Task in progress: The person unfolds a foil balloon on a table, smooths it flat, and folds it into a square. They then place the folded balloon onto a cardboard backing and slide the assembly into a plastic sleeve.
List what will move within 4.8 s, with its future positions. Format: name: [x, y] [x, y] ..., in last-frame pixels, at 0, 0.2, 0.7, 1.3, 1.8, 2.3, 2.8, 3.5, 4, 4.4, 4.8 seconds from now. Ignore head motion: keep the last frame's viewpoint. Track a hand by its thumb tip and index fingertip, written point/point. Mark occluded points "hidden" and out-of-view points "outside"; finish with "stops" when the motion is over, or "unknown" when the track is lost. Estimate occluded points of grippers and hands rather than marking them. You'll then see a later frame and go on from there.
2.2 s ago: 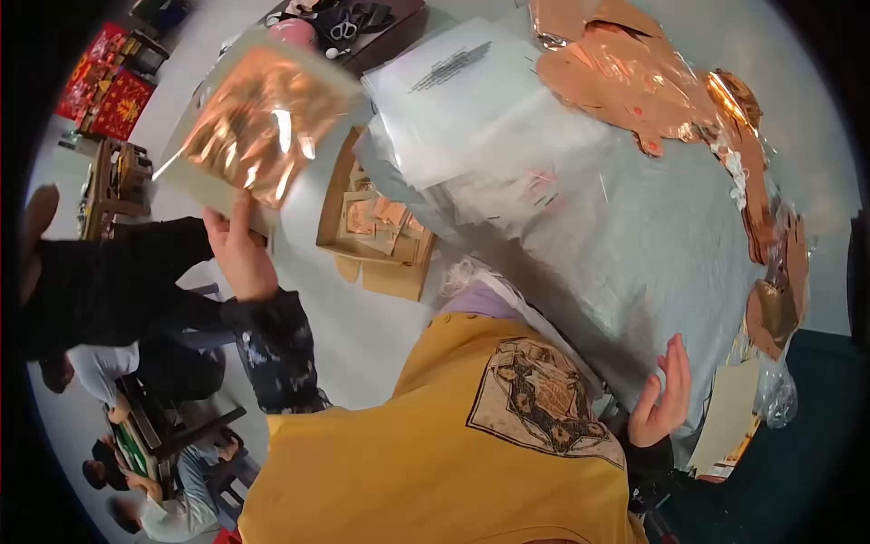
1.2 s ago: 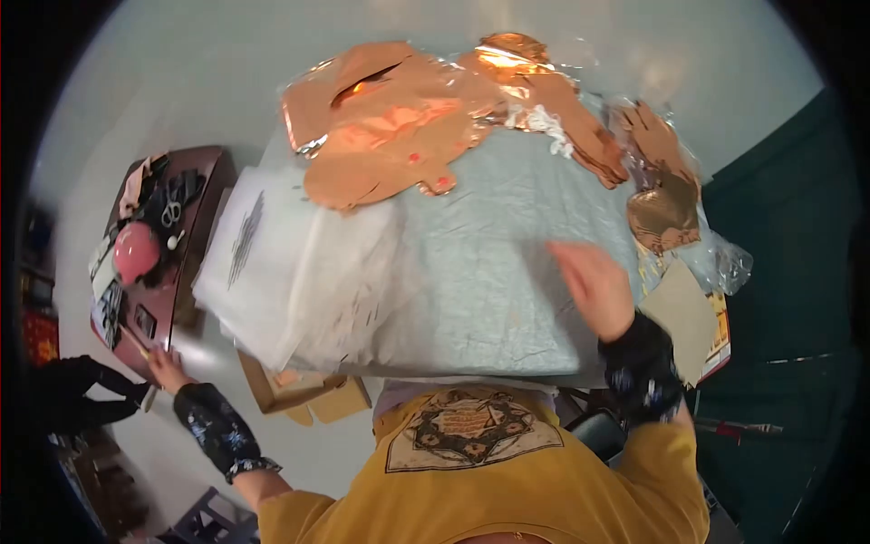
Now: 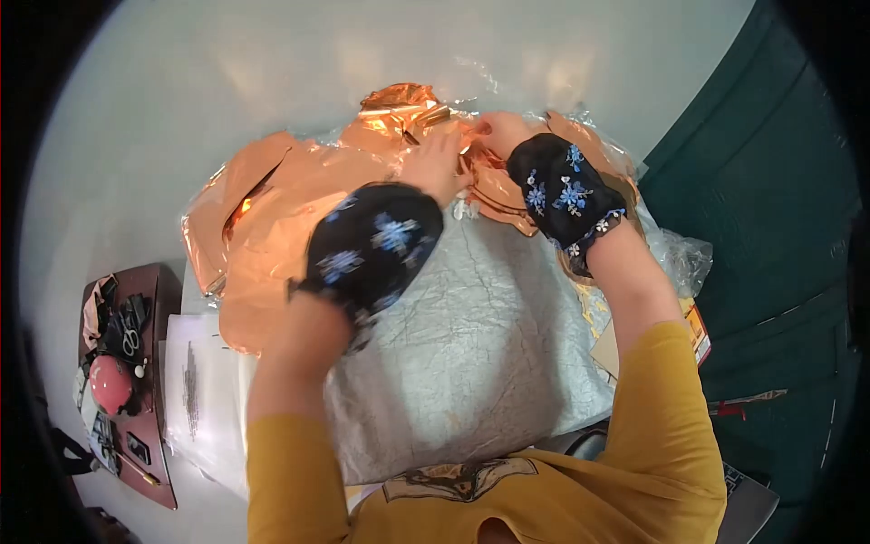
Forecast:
copper foil letter A balloon: [455, 143] [482, 140] [494, 147] [468, 118] [451, 104] [428, 96] [501, 49] [462, 344] [456, 339] [405, 358] [405, 358]
left hand: [460, 170]/[455, 139] [471, 143]/[469, 129] [502, 167]/[485, 141] [475, 179]/[455, 136] [468, 188]/[462, 148] [469, 187]/[462, 159] [465, 127]/[475, 127] [364, 341]/[362, 354] [347, 332]/[335, 322] [236, 303]/[219, 292] [250, 296]/[237, 295]
right hand: [474, 137]/[479, 130] [488, 118]/[493, 123] [485, 135]/[499, 137] [487, 84]/[498, 94] [483, 56]/[489, 60] [504, 2]/[502, 2] outside [567, 347]/[569, 356] [566, 336]/[582, 334] [508, 310]/[525, 296] [322, 272]/[340, 262]

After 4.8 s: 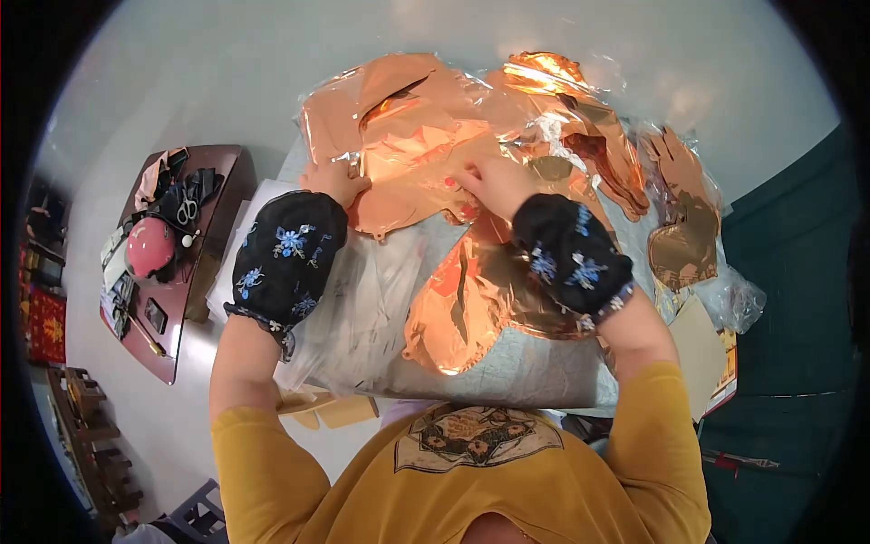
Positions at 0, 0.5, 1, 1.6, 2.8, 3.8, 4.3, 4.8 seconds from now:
large copper foil balloon with red valve: [415, 152] [410, 155] [428, 157] [417, 126] [415, 141] [420, 143] stops
left hand: [365, 184]/[348, 180] [365, 160]/[357, 171] [380, 89]/[364, 75] [352, 98]/[347, 99] [373, 228]/[376, 217] [379, 196]/[370, 197] [377, 183]/[372, 184] [386, 177]/[372, 174]
right hand: [457, 182]/[472, 180] [448, 154]/[452, 166] [466, 157]/[464, 162] [476, 151]/[464, 159] [427, 191]/[430, 179] [425, 186]/[438, 176] [425, 183]/[439, 177] [422, 180]/[431, 180]

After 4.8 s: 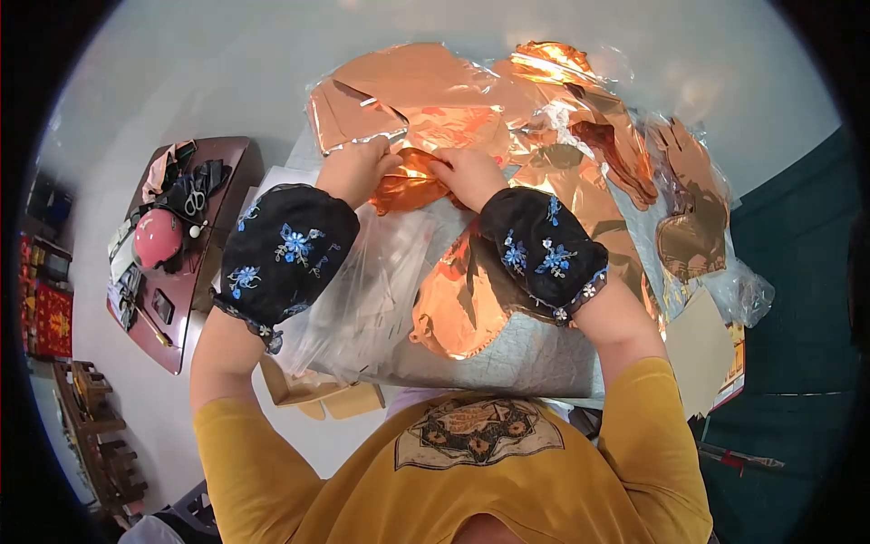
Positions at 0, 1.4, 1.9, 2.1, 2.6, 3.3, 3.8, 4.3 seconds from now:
large copper foil balloon with red valve: [432, 129] [436, 68] outside outside [574, 284] [542, 276] [533, 278] [533, 267]
left hand: [394, 162]/[380, 159] [441, 150]/[440, 117] [450, 115]/[445, 89] [464, 86]/[452, 73] [540, 195]/[586, 220] [533, 150]/[535, 170] [537, 166]/[530, 175] [528, 150]/[522, 148]
right hand: [430, 166]/[439, 166] [438, 18]/[439, 14] outside outside [576, 365]/[585, 351] [502, 387]/[510, 368] [490, 391]/[497, 379] [496, 370]/[498, 356]

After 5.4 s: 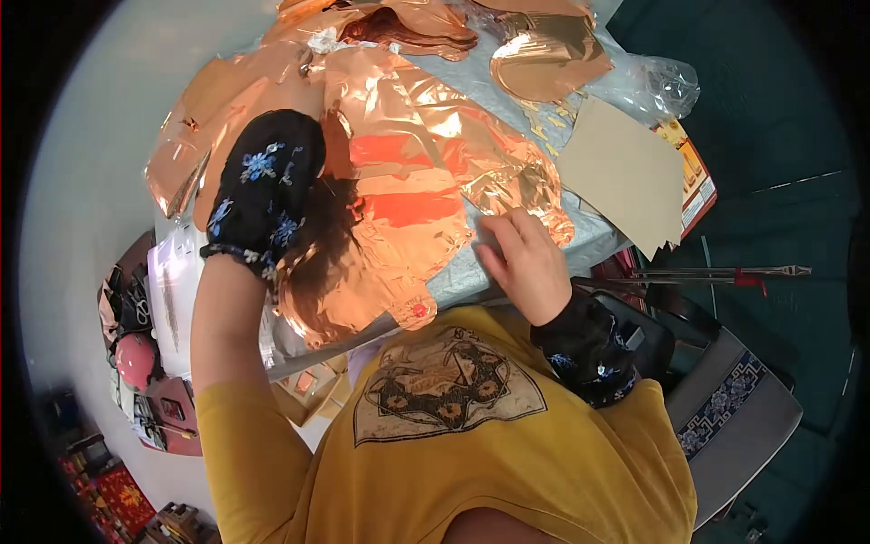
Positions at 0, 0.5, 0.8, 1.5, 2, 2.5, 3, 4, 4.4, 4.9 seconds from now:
large copper foil balloon with red valve: [378, 204] [372, 208] [373, 210] [360, 199] stops
curved copper foil balloon: [546, 41] [546, 41] [546, 41] [546, 41] [546, 41] [546, 41] [546, 41] [532, 36] [531, 38] outside
left hand: [309, 91]/[305, 74] [397, 335]/[401, 259] [400, 309]/[404, 246] [430, 302]/[411, 240] [417, 290]/[411, 240] [405, 292]/[402, 245] [415, 302]/[401, 245] [376, 376]/[368, 292] [442, 178]/[454, 123] [528, 75]/[525, 56]
right hand: [487, 249]/[489, 226] [483, 246]/[482, 232] [488, 242]/[486, 230] [482, 243]/[482, 229] [514, 224]/[509, 216] [502, 229]/[498, 219] [499, 226]/[496, 215] [535, 86]/[538, 59] [547, 59]/[550, 63] outside

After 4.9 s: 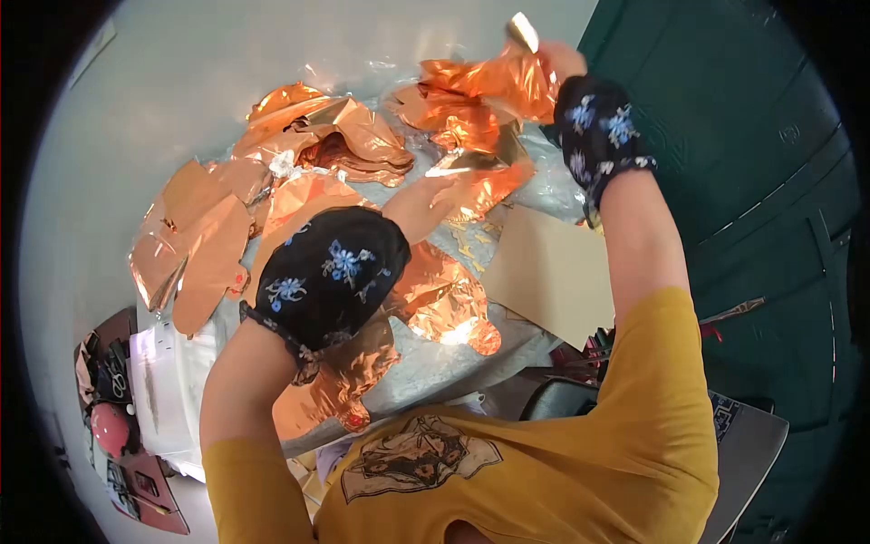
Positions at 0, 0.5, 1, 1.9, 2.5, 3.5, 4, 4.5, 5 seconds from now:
curved copper foil balloon: [492, 84] [476, 19] outside [329, 302] [327, 307] [327, 316] stops
left hand: [449, 201]/[449, 181] [383, 214]/[380, 198] [359, 175]/[383, 180] [298, 222]/[308, 220] [300, 214]/[301, 216] [285, 220]/[273, 229] [283, 215]/[274, 227] stops
right hand: [537, 44]/[532, 51] outside outside [344, 401]/[337, 392] [323, 408]/[321, 400] [327, 434]/[323, 419] [334, 429]/[332, 420] stops

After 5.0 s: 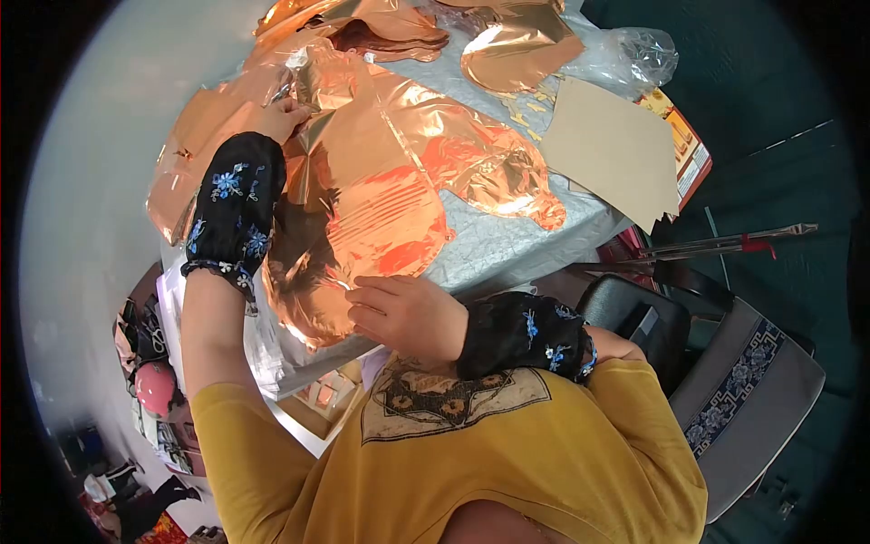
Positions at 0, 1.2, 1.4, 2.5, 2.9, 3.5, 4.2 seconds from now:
curved copper foil balloon: [359, 196] [344, 169] [325, 176] [325, 176] [323, 207] [320, 198] [336, 188]
left hand: [310, 108]/[302, 119] [295, 186]/[299, 163] [357, 234]/[363, 193] [373, 236]/[370, 213] [272, 266]/[270, 251] [306, 272]/[313, 275] [352, 262]/[341, 225]
right hand: [373, 328]/[367, 316] [398, 176]/[389, 165] [381, 164]/[372, 155] [358, 176]/[349, 153] stops

